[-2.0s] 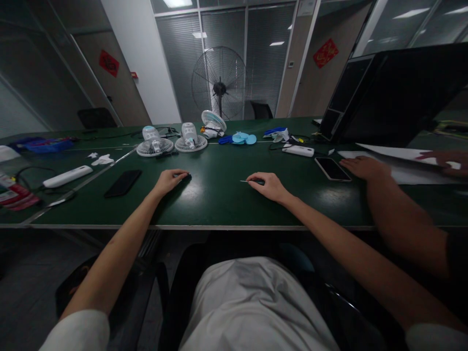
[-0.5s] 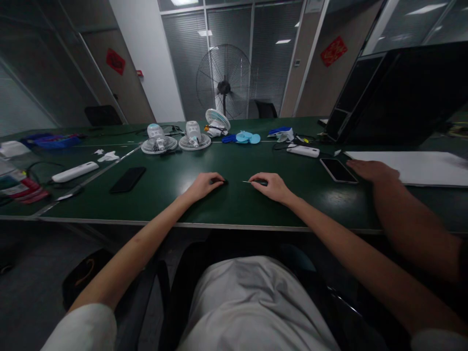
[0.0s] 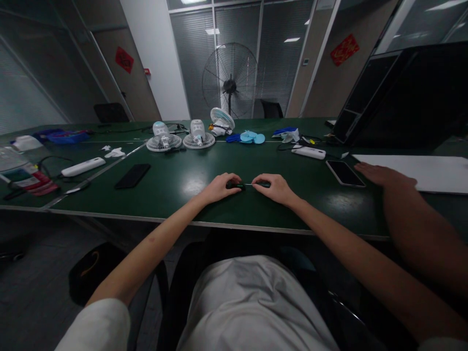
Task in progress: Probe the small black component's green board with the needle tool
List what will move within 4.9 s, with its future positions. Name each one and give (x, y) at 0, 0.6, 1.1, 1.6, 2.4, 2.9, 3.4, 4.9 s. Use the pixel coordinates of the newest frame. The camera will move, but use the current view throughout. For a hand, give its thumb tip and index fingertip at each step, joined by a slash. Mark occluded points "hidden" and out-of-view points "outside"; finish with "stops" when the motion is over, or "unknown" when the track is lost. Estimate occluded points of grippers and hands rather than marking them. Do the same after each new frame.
small black component with green board: (240, 185) (240, 187) (241, 186) (225, 187) (189, 172) (188, 170) (192, 174) (195, 176)
left hand: (241, 190)/(242, 185) (240, 190)/(241, 188) (241, 189)/(241, 187) (224, 189)/(224, 187) (189, 174)/(185, 173) (187, 173)/(185, 168) (189, 175)/(188, 171) (194, 175)/(197, 172)

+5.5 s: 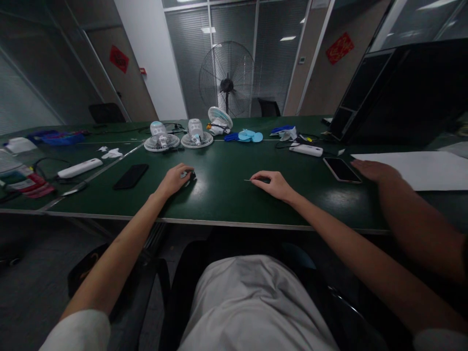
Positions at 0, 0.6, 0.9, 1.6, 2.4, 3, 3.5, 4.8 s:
small black component with green board: (192, 175) (190, 175) (189, 175) (190, 175) (194, 173) (193, 174) (212, 179) (240, 182)
left hand: (192, 174)/(195, 172) (189, 170)/(192, 169) (188, 168)/(187, 167) (191, 172)/(190, 171) (193, 175)/(196, 172) (194, 175)/(192, 173) (212, 181)/(213, 177) (239, 186)/(239, 182)

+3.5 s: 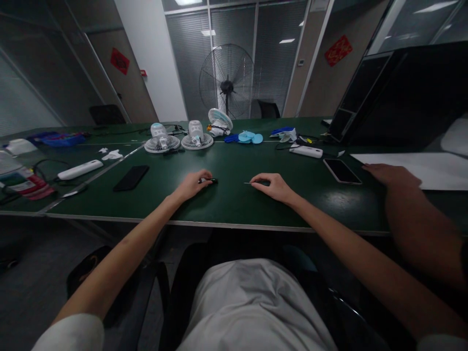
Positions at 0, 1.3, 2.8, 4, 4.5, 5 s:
small black component with green board: (213, 181) (240, 183) (174, 174) (174, 176) (171, 177) (170, 176)
left hand: (212, 183)/(213, 179) (239, 188)/(239, 184) (174, 175)/(173, 173) (175, 176)/(175, 173) (173, 176)/(174, 174) (171, 174)/(172, 174)

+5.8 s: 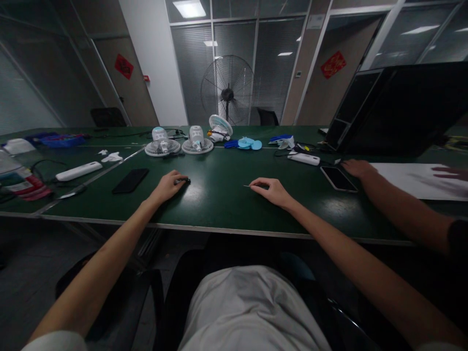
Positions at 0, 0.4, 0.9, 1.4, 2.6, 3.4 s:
small black component with green board: (186, 181) (238, 189) stops
left hand: (188, 182)/(190, 180) (237, 192)/(240, 188) stops

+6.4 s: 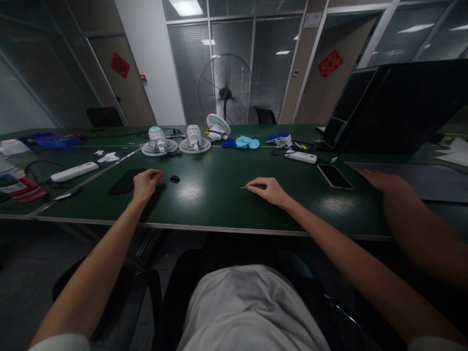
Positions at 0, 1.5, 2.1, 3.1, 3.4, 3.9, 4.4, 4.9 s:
small black component with green board: (175, 178) (176, 180) (178, 179) (206, 182) (236, 194) (236, 194) (236, 193) (232, 195)
left hand: (164, 173)/(162, 173) (175, 176)/(174, 177) (178, 179)/(176, 177) (207, 184)/(208, 182) (235, 196)/(239, 193) (236, 197)/(236, 196) (236, 198)/(236, 196) (231, 198)/(232, 196)

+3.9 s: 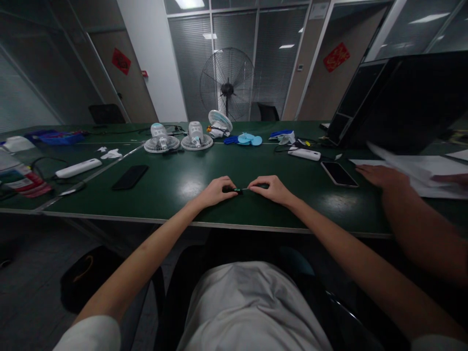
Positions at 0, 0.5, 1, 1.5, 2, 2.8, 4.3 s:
small black component with green board: (238, 191) (238, 190) (234, 193) (184, 179) (177, 174) stops
left hand: (238, 195)/(238, 193) (238, 195)/(239, 193) (233, 195)/(234, 193) (183, 179)/(182, 177) (172, 176)/(167, 177) (171, 172)/(170, 173) (180, 173)/(178, 171)

